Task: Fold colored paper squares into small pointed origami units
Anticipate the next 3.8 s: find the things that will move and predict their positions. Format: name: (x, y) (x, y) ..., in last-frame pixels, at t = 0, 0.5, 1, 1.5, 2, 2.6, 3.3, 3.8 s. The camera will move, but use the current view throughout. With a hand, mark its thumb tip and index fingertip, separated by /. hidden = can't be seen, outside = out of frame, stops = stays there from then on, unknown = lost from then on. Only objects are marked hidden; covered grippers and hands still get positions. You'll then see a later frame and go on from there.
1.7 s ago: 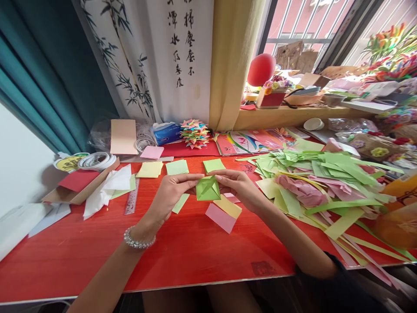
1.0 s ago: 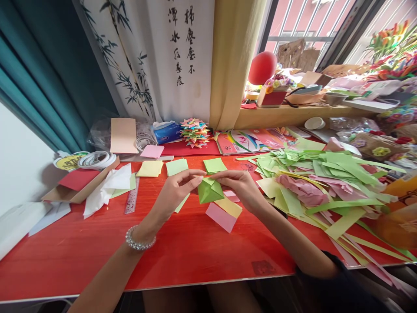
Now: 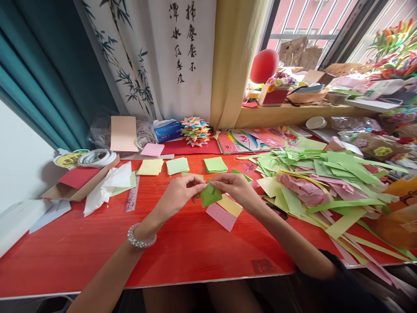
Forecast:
bright green origami paper: (210, 195) (210, 197) (212, 198) (215, 189) (213, 191) (211, 185) (209, 185) (207, 183)
left hand: (209, 184)/(207, 188) (210, 186)/(206, 193) (209, 183)/(207, 191) (213, 191)/(217, 181) (213, 189)/(213, 190) (208, 180)/(210, 183) (208, 183)/(209, 177) (196, 175)/(204, 175)
right hand: (213, 182)/(209, 187) (212, 183)/(210, 188) (212, 182)/(210, 187) (219, 175)/(217, 180) (216, 176)/(212, 178) (210, 185)/(214, 187) (215, 181)/(212, 179) (214, 187)/(207, 181)

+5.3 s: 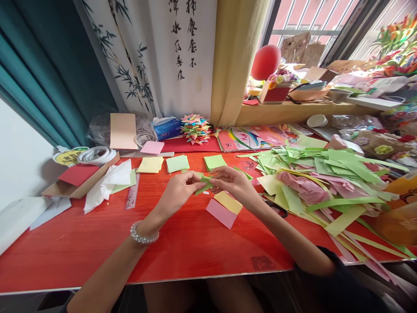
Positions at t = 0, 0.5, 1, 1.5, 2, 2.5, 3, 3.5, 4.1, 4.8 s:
bright green origami paper: (205, 184) (204, 189) (210, 175) (212, 179) (209, 178) (209, 180) (208, 180) (208, 180) (209, 178) (205, 177)
left hand: (209, 182)/(202, 188) (206, 180)/(205, 185) (205, 177)/(207, 168) (202, 180)/(211, 176) (208, 178)/(207, 175) (207, 179)/(206, 174) (207, 178)/(209, 184) (208, 179)/(208, 186) (210, 180)/(210, 184) (206, 178)/(205, 180)
right hand: (212, 180)/(212, 180) (211, 183)/(210, 187) (218, 174)/(215, 169) (219, 173)/(214, 171) (213, 178)/(213, 170) (212, 180)/(210, 181) (211, 179)/(209, 179) (212, 179)/(209, 186) (214, 177)/(213, 183) (207, 184)/(205, 179)

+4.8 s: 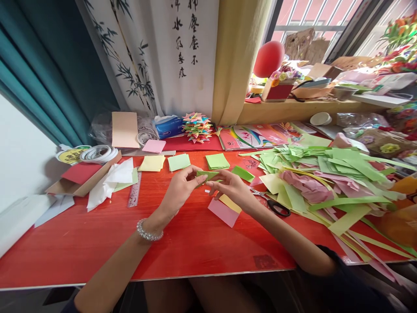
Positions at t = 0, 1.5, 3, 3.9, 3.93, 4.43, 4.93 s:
bright green origami paper: (207, 176) (201, 176) (204, 184) (207, 175) (207, 175) (206, 176) (205, 180)
left hand: (208, 176)/(207, 178) (207, 175)/(208, 167) (208, 176)/(204, 184) (203, 172)/(197, 182) (203, 172)/(196, 182) (204, 175)/(206, 170) (206, 176)/(202, 186)
right hand: (209, 183)/(207, 178) (210, 181)/(207, 178) (205, 190)/(211, 202) (210, 180)/(210, 192) (210, 181)/(210, 192) (209, 185)/(207, 179) (210, 185)/(211, 191)

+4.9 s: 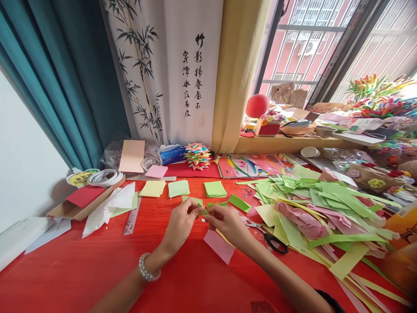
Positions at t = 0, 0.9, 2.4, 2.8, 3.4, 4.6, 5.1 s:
bright green origami paper: (202, 210) hidden (158, 216) stops
pale green origami paper: (194, 200) (194, 200) (208, 216) (211, 218) (213, 221) (209, 217) (206, 220)
right hand: (207, 215)/(207, 221) (219, 198)/(214, 194) (215, 201)/(208, 203) (217, 199)/(211, 205) (214, 202)/(212, 208) (211, 204)/(210, 207) (211, 209)/(203, 205)

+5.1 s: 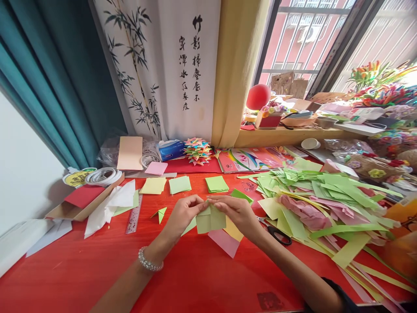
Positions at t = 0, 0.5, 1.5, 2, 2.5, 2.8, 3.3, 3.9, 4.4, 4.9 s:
pale green origami paper: (211, 217) (213, 220) (211, 228) (211, 204) (215, 195) (213, 191) (212, 194) stops
left hand: (208, 203)/(206, 210) (211, 209)/(211, 212) (212, 209)/(210, 212) (201, 195)/(200, 198) (203, 199)/(202, 203) (211, 205)/(209, 209) (209, 203)/(208, 211) (212, 204)/(211, 208) (213, 208)/(210, 214) (209, 204)/(210, 205)
right hand: (215, 206)/(207, 202) (214, 204)/(215, 215) (210, 215)/(218, 224) (220, 196)/(214, 198) (216, 203)/(215, 207) (225, 195)/(220, 196) (218, 199)/(217, 207) (216, 203)/(213, 208) (215, 203)/(214, 209) (214, 202)/(214, 213)

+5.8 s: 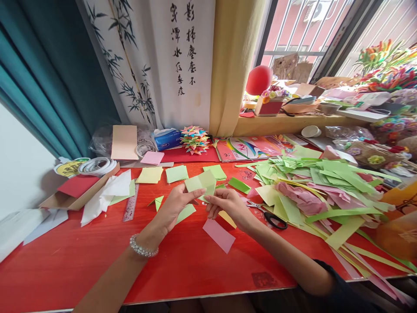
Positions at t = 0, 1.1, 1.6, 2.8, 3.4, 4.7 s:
pale green origami paper: (201, 185) (195, 221) (205, 189) (209, 204) (211, 206) (206, 201)
left hand: (205, 192)/(205, 189) (203, 196)/(202, 201) (207, 194)/(205, 188) (206, 191)/(209, 190) (208, 194)/(211, 196) (197, 185)/(197, 192)
right hand: (206, 196)/(208, 206) (207, 221)/(218, 228) (206, 196)/(204, 200) (216, 184)/(206, 182) (208, 191)/(206, 200) (209, 191)/(218, 201)

